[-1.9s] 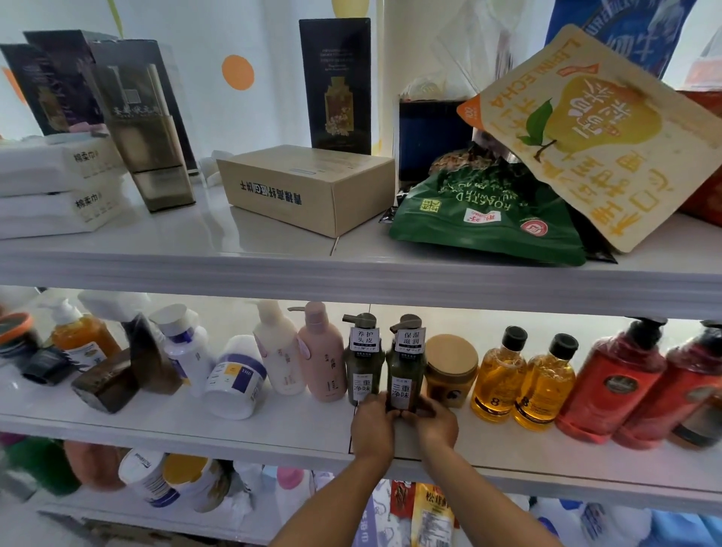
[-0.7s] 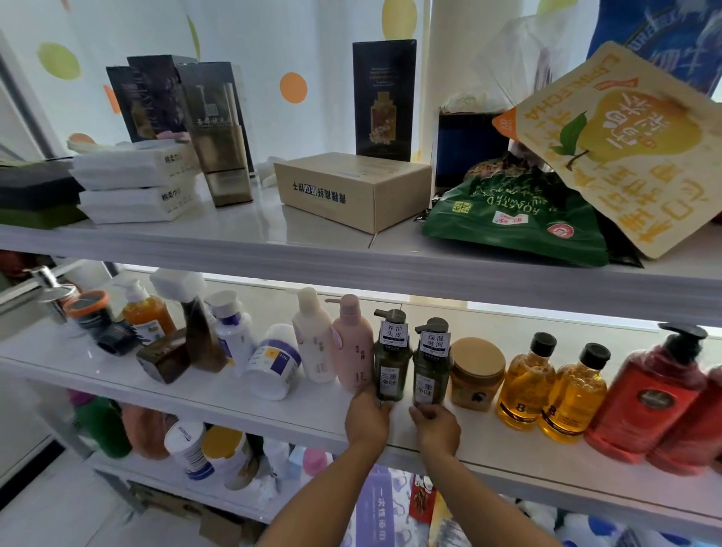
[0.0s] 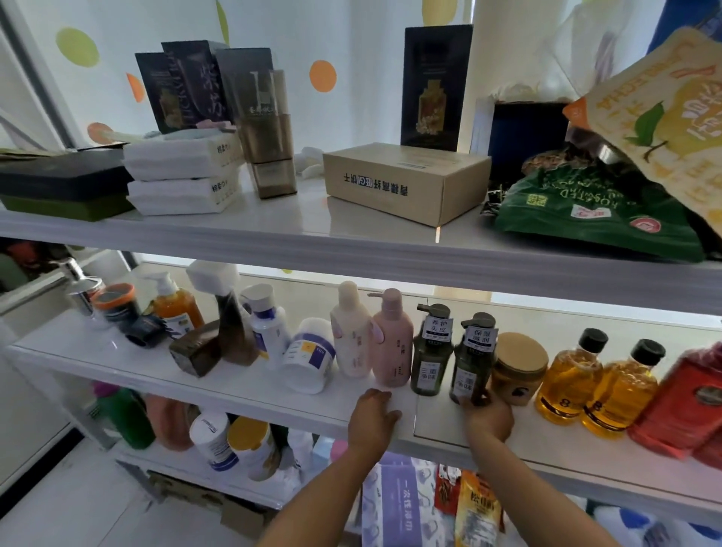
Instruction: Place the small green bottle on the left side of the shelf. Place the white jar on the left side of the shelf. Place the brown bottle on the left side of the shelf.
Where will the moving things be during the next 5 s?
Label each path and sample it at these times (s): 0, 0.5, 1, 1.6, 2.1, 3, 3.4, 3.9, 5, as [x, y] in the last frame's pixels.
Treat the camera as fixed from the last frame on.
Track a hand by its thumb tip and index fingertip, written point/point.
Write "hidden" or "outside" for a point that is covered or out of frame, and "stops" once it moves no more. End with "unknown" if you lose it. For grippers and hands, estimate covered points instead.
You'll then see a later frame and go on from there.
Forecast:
white jar with blue label: [309, 355] [309, 355] [305, 350] [310, 343] [298, 343] [300, 352] [304, 349] stops
left hand: [397, 405]/[387, 388] [329, 414]/[328, 389] [285, 392]/[284, 363] [287, 401]/[290, 360] [271, 357]/[283, 359] [280, 379]/[277, 355] [281, 371]/[282, 354] [286, 370]/[288, 358] [187, 332]/[192, 346]
right hand: [461, 395]/[469, 396] [370, 409]/[380, 397] [304, 369]/[318, 353] [303, 368]/[327, 345] [291, 376]/[316, 350] [294, 385]/[317, 365] [301, 382]/[321, 363] [309, 369]/[315, 370] [188, 340]/[210, 359]

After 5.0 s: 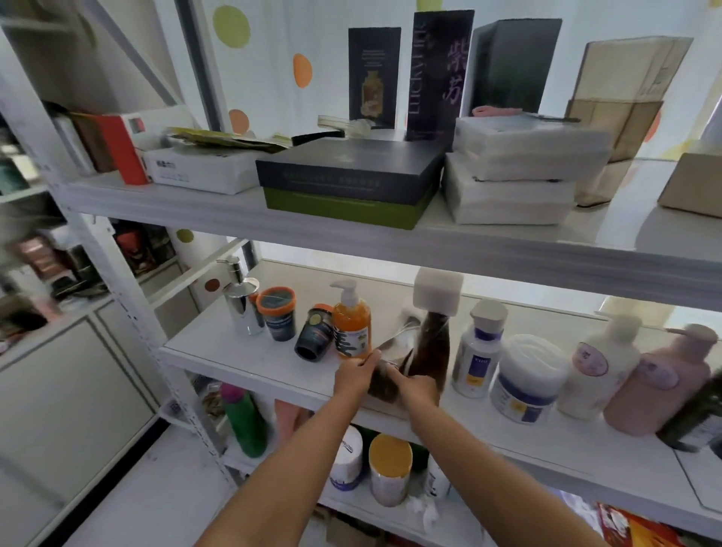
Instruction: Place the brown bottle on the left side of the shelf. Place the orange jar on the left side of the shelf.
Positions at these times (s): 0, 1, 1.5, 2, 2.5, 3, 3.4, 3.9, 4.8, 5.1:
brown spray bottle with white top: [391, 359] [386, 341] [387, 338] [384, 337] [387, 338] stops
left hand: [380, 352]/[375, 367] [377, 372]/[377, 374] [376, 365]/[378, 359] [371, 370]/[375, 355] [371, 368]/[375, 356] [372, 375]/[370, 353] [375, 375]/[376, 355] [373, 370]/[379, 364] [314, 349]/[312, 356] [298, 344]/[287, 340]
right hand: [385, 363]/[399, 383] [374, 383]/[393, 374] [377, 374]/[399, 363] [381, 377]/[394, 363] [387, 383]/[399, 373] [389, 387]/[400, 377] [392, 384]/[400, 376] [395, 377]/[397, 377] [326, 371]/[338, 370] [318, 363]/[327, 362]

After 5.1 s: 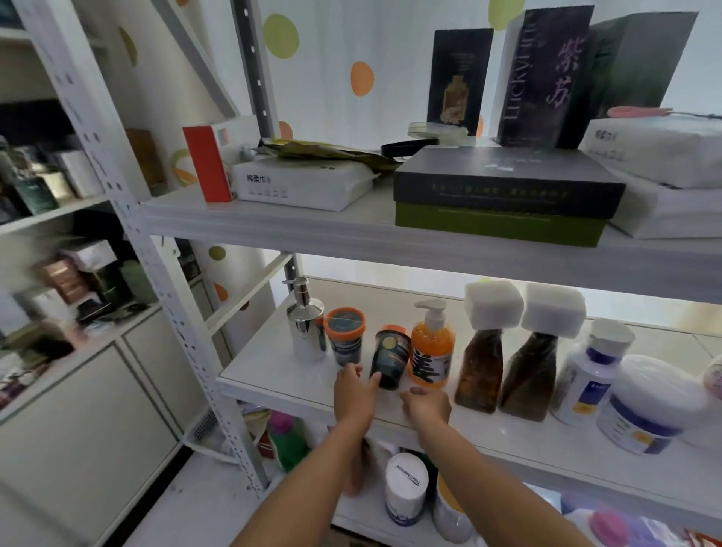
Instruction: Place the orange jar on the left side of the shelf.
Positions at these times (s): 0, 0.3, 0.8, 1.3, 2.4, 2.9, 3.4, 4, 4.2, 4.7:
dark jar with orange lid: [390, 356] [389, 353] [382, 349] [383, 348] [386, 348] [389, 344] [390, 339] stops
left hand: [378, 371]/[361, 366] [388, 365]/[375, 365] [377, 362]/[376, 368] [370, 372]/[375, 366] [361, 372]/[371, 362] [359, 377]/[371, 353] [360, 379]/[371, 351] [320, 371]/[321, 348] [323, 370]/[328, 343] [327, 371]/[337, 342]
right hand: [399, 391]/[406, 390] [393, 381]/[402, 384] [385, 364]/[396, 371] [379, 377]/[391, 368] [379, 377]/[394, 367] [383, 378]/[398, 364] [388, 384]/[398, 361] [358, 389]/[365, 364] [344, 384]/[360, 347] [346, 377]/[366, 338]

